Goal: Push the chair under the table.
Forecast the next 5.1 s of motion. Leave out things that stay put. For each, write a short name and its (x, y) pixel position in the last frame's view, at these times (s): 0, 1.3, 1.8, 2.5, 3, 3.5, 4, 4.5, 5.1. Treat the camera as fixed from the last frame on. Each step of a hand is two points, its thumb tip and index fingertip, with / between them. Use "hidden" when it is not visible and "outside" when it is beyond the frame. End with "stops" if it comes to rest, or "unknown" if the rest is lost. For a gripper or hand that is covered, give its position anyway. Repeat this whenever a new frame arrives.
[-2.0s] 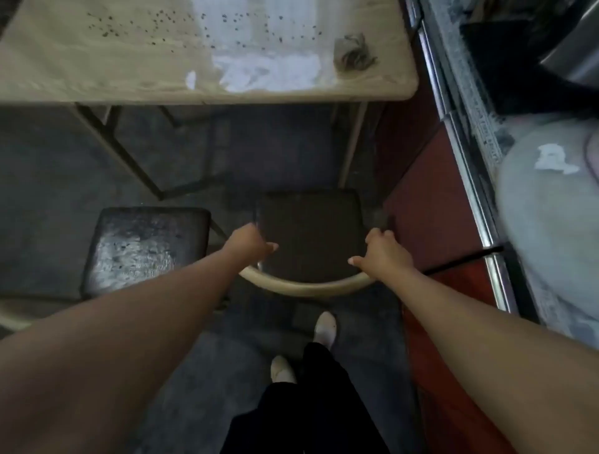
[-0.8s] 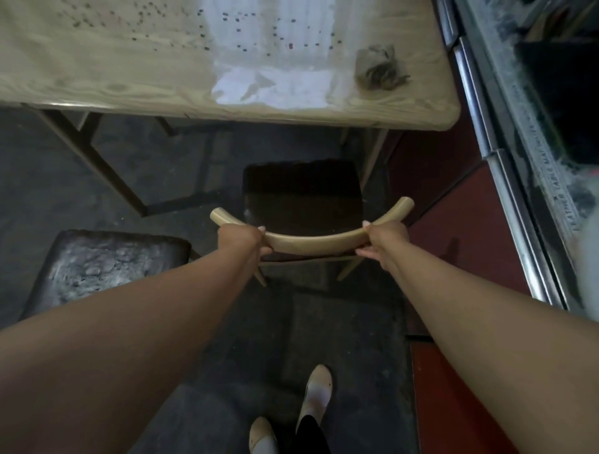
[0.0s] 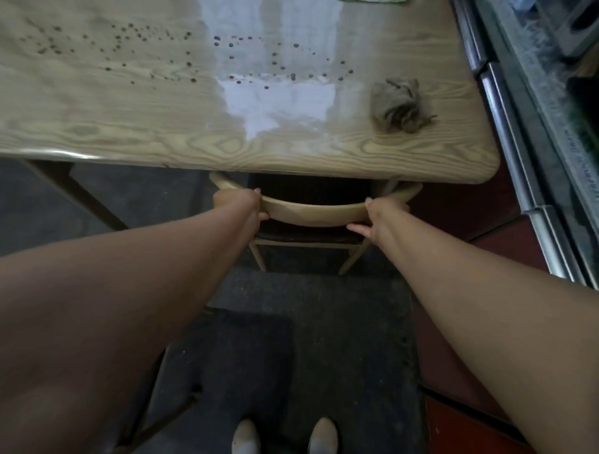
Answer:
wooden chair with dark seat: (59, 379) (59, 379) (59, 379) outside outside (35, 237) (57, 202) (31, 194) outside
left hand: (261, 194)/(247, 198) outside/(23, 385) outside outside outside outside outside/(2, 187) outside/(5, 182) outside
right hand: (363, 200)/(379, 202) (87, 446)/(122, 422) outside outside outside outside/(30, 264) (46, 184)/(78, 193) (54, 179)/(83, 191) outside

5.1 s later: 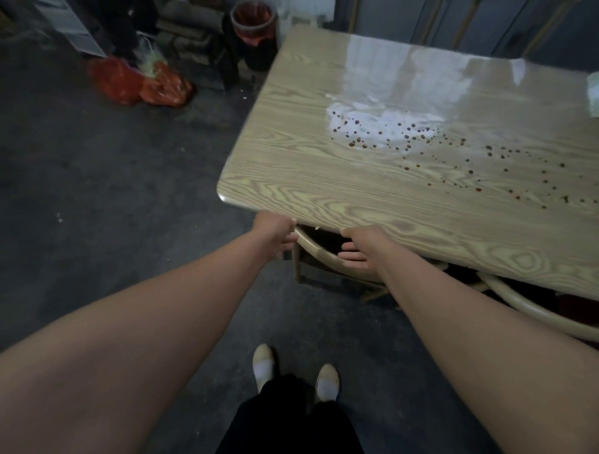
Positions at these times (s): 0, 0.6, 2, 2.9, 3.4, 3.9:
left hand: (293, 225)/(296, 224) (189, 160)/(191, 156) outside outside outside outside
right hand: (339, 234)/(342, 237) (228, 175)/(231, 180) outside outside outside outside

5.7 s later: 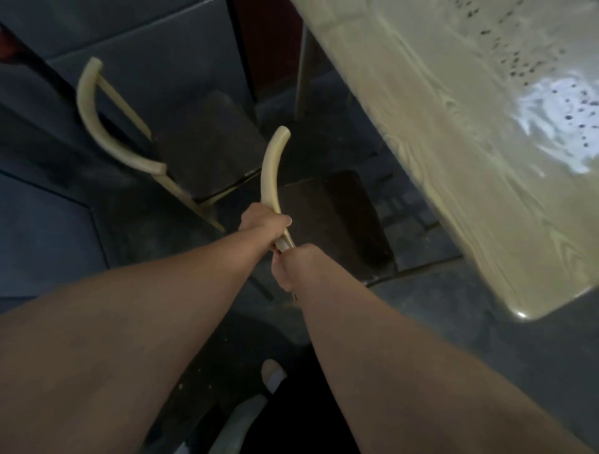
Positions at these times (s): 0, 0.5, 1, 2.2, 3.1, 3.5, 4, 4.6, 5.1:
wooden chair with dark seat: (314, 225) (367, 205) (373, 212) (357, 169) stops
wooden chair with dark seat: (187, 145) (187, 145) (187, 145) (187, 145) (187, 145) (181, 142) (186, 141) (219, 108) (282, 90)
left hand: (291, 219)/(271, 216) (377, 198)/(356, 201) (365, 172)/(354, 173) (344, 129)/(338, 138) (121, 86)/(125, 91) (78, 95)/(64, 100) (99, 109)/(95, 116) (174, 44)/(164, 54) (253, 34)/(244, 43)

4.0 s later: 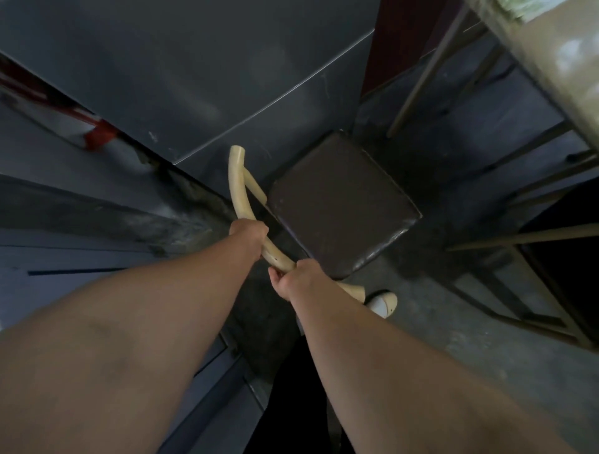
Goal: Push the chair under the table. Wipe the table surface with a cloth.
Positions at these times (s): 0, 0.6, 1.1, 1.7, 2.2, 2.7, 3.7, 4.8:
wooden chair with dark seat: (323, 215) (378, 182) (466, 151) (488, 147) (501, 142) (490, 114) (490, 114) hidden
left hand: (268, 228)/(257, 231) (392, 152)/(361, 155) (492, 113)/(453, 115) (509, 86)/(480, 91) (519, 89)/(482, 97) (574, 25)/(551, 44) outside outside
right hand: (296, 257)/(291, 268) (421, 187)/(409, 189) (522, 138)/(502, 166) (544, 134)/(532, 145) (559, 138)/(547, 152) outside/(593, 73) outside outside

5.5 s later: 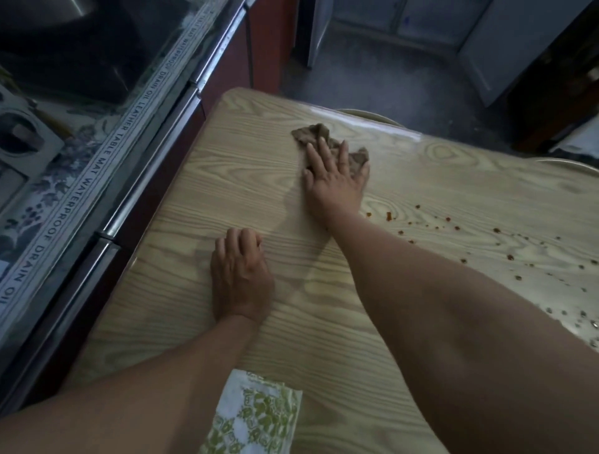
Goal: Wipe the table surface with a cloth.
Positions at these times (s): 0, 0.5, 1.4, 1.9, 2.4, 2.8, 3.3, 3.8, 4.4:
brown cloth: (329, 152) (306, 240) (396, 184) (362, 272) (407, 194) (435, 180) (428, 238) (432, 251) (500, 204)
left hand: (260, 249)/(258, 248) (259, 254)/(257, 247) (261, 252)/(259, 246) (306, 244)/(301, 238) (349, 238)/(339, 238) (351, 239)/(338, 238) (365, 245)/(353, 243) (388, 259)/(378, 247) (386, 258)/(380, 240)
right hand: (307, 170)/(313, 145) (291, 278)/(286, 244) (360, 196)/(381, 174) (350, 323)/(340, 283) (390, 222)/(387, 192) (403, 195)/(419, 171) (403, 273)/(405, 235) (413, 292)/(408, 256) (465, 213)/(486, 194)

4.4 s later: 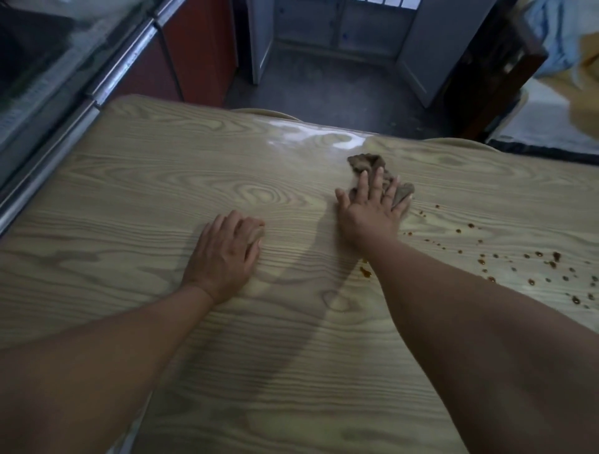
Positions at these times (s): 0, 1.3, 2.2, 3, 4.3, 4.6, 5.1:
brown cloth: (377, 180) (405, 186) (408, 266) (451, 205) (498, 284) (523, 236) (549, 258)
left hand: (256, 239)/(256, 224) (342, 219)/(333, 217) (351, 223)/(338, 221) (398, 209)/(385, 210) (452, 237)/(434, 238) (462, 243)/(446, 243) (463, 246)/(446, 242)
right hand: (341, 190)/(365, 172) (378, 207)/(386, 180) (384, 305)/(374, 261) (431, 234)/(429, 203) (485, 333)/(467, 293) (497, 257)/(495, 226) (525, 285)/(517, 248)

